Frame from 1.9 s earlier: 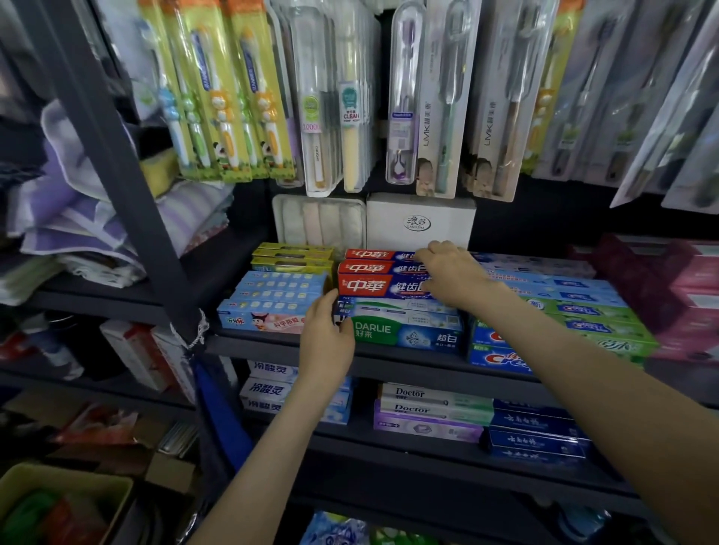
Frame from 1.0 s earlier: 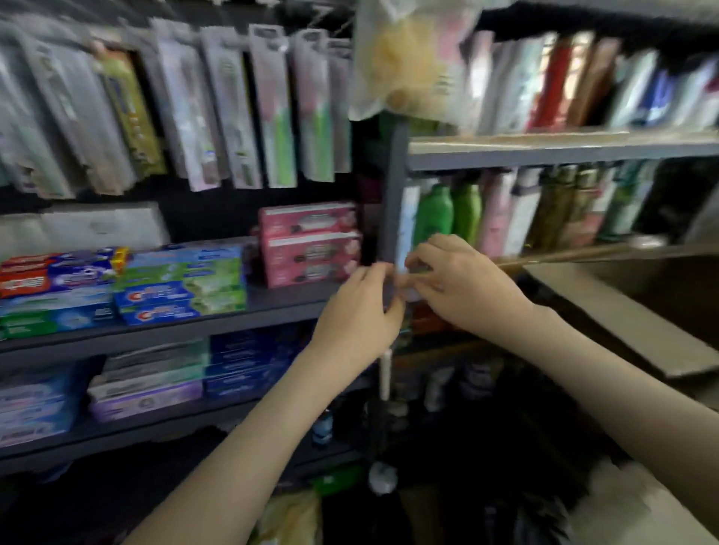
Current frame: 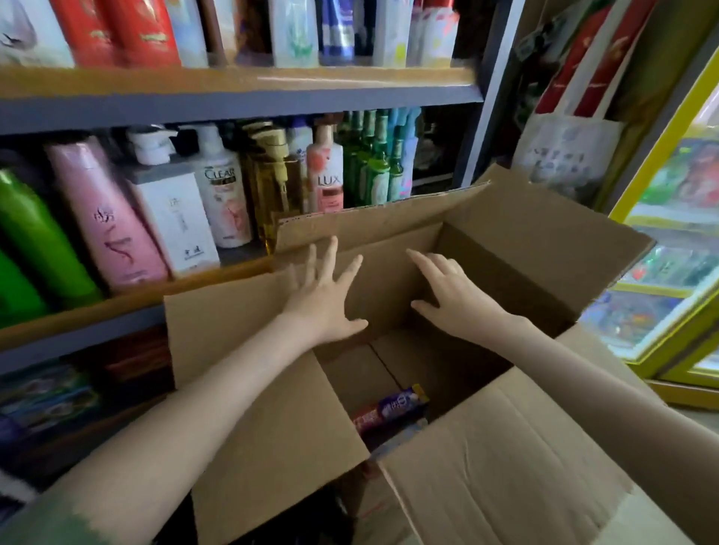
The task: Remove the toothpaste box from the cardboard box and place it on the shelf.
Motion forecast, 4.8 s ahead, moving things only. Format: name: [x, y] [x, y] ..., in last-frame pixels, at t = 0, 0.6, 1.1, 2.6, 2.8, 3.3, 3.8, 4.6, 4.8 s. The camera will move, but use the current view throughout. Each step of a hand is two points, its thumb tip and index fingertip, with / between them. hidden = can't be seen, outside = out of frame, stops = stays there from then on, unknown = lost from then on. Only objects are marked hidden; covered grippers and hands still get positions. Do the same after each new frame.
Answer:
red and blue Zhonghua toothpaste box: [390, 409] [390, 409] [390, 409] [343, 344] [231, 444] hidden hidden outside outside
left hand: [366, 320]/[359, 251] [338, 323]/[321, 261] [329, 326]/[317, 264] [289, 350]/[284, 361] [75, 513]/[111, 508] unknown
right hand: [412, 299]/[408, 242] [381, 329]/[358, 279] [365, 366]/[339, 327] [419, 312]/[400, 297] [322, 373]/[308, 376] unknown

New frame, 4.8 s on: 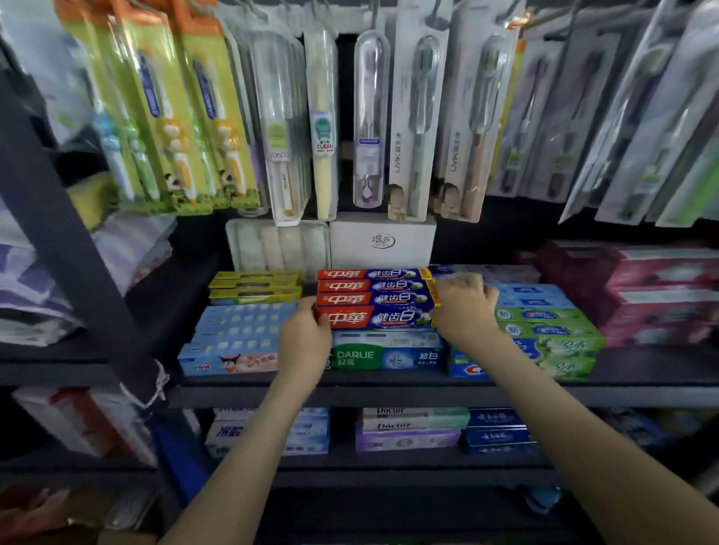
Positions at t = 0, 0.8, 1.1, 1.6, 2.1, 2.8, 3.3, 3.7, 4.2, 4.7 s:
left hand: [320, 311]/[316, 299] outside unknown
right hand: [442, 308]/[438, 291] outside unknown

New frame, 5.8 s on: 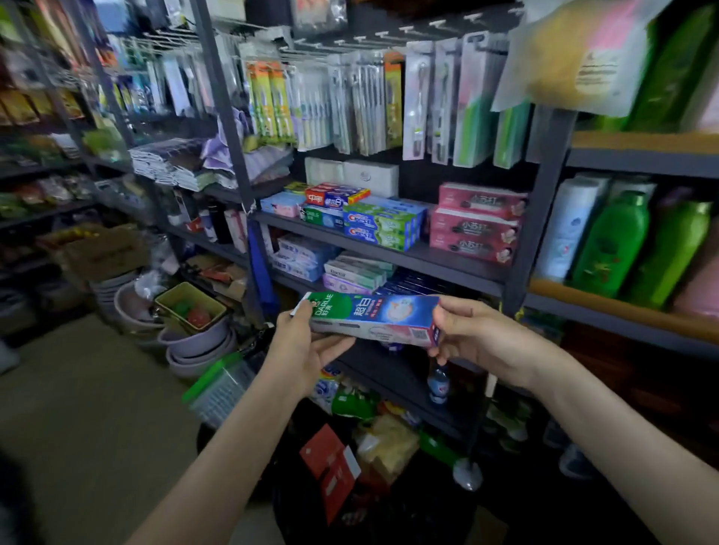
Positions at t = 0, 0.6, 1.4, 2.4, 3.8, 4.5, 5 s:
green and blue Darlie toothpaste box: [371, 316] [267, 229] [260, 197] [288, 190] [308, 193] [297, 188] [291, 190]
left hand: [313, 301]/[319, 309] [246, 236]/[249, 240] [258, 192]/[268, 198] [292, 191]/[295, 186] [308, 203]/[311, 196] [301, 207]/[298, 190] [323, 236]/[334, 228]
right hand: [430, 315]/[406, 319] [316, 228]/[314, 234] [297, 225]/[308, 217] [322, 204]/[331, 193] [339, 211]/[347, 191] [336, 218]/[344, 199] [339, 243]/[347, 235]

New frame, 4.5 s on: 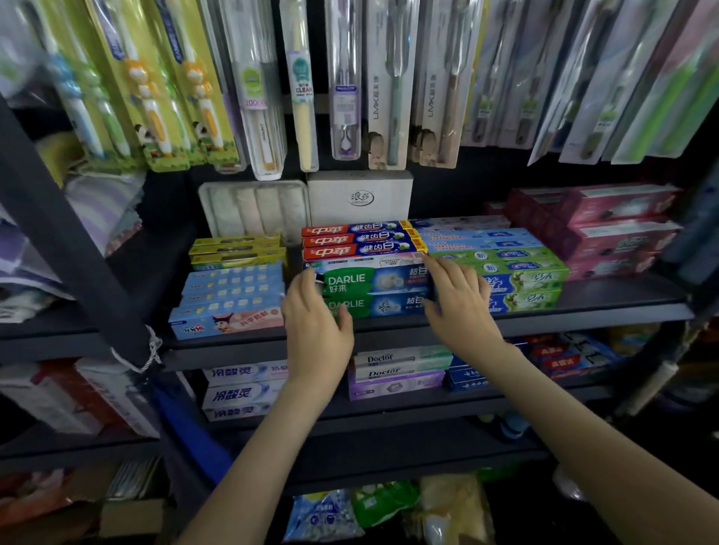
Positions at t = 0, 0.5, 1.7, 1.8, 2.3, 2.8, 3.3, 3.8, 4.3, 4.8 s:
left hand: [341, 306]/[310, 271] [607, 380]/[582, 345] outside outside outside outside outside outside outside outside
right hand: [429, 300]/[428, 258] [648, 379]/[653, 353] outside outside outside outside outside outside outside outside

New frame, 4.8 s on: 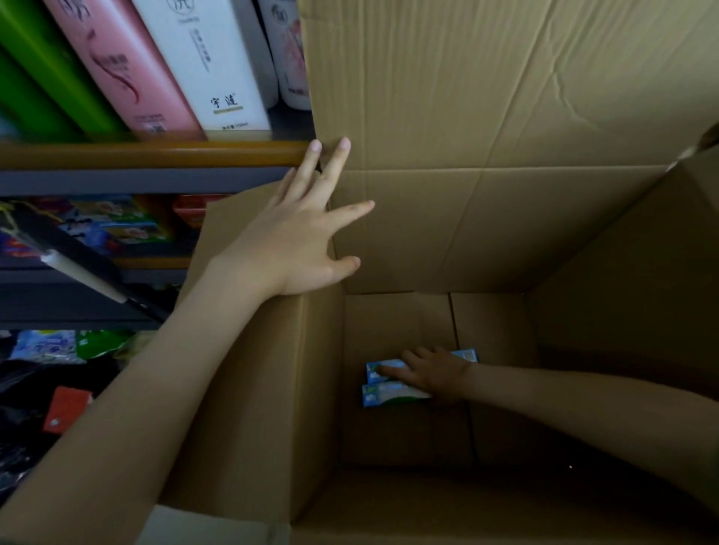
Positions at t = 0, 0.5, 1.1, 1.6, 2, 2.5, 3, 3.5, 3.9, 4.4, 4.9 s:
green and blue Darlie toothpaste box: [411, 391] [445, 348] outside outside outside outside outside outside outside outside outside
green and blue Darlie toothpaste box: [419, 365] [466, 316] outside outside outside outside outside outside outside outside outside
left hand: [361, 254]/[377, 196] [351, 238]/[358, 190] outside/[178, 418] outside outside outside outside outside outside outside outside
right hand: [421, 389]/[376, 357] [441, 356]/[399, 247] outside/[82, 541] outside outside outside outside outside outside outside outside

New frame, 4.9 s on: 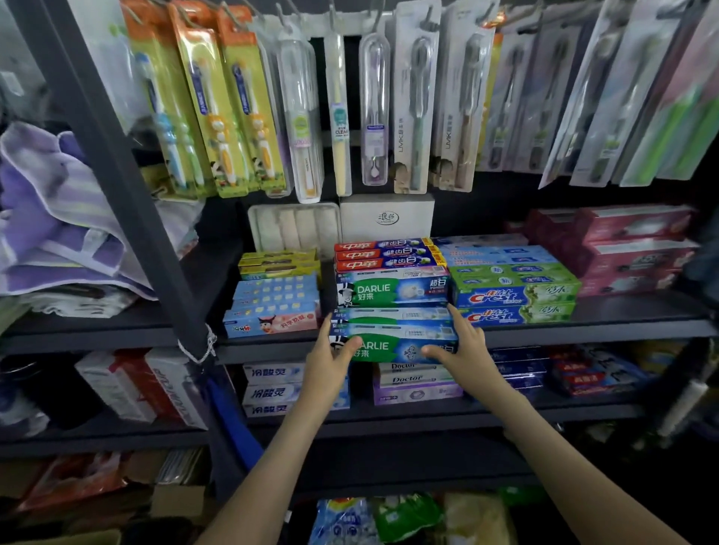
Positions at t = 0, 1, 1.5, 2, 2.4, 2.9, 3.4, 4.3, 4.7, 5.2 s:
green and blue Darlie toothpaste box: [393, 345] [387, 273] [393, 244] [386, 242] [391, 234] [391, 233] [387, 222] stops
green and blue Darlie toothpaste box: [392, 317] [326, 298] [262, 266] [315, 259] [315, 258] [340, 256] [401, 238] [391, 242] stops
left hand: [360, 333]/[328, 309] [269, 267]/[280, 284] [195, 273]/[201, 284] [257, 254]/[260, 261] [262, 252]/[265, 261] [290, 244]/[291, 251] [357, 228]/[349, 233] [346, 251]/[342, 234] [353, 271]/[329, 273] [339, 271]/[322, 257]
right hand: [419, 344]/[448, 302] [439, 255]/[430, 254] [431, 229]/[432, 221] [430, 234]/[422, 220] [436, 227]/[425, 215] [429, 231]/[424, 212] [441, 236]/[447, 227] [433, 254]/[444, 228] [410, 285]/[413, 262] [415, 283]/[430, 253]

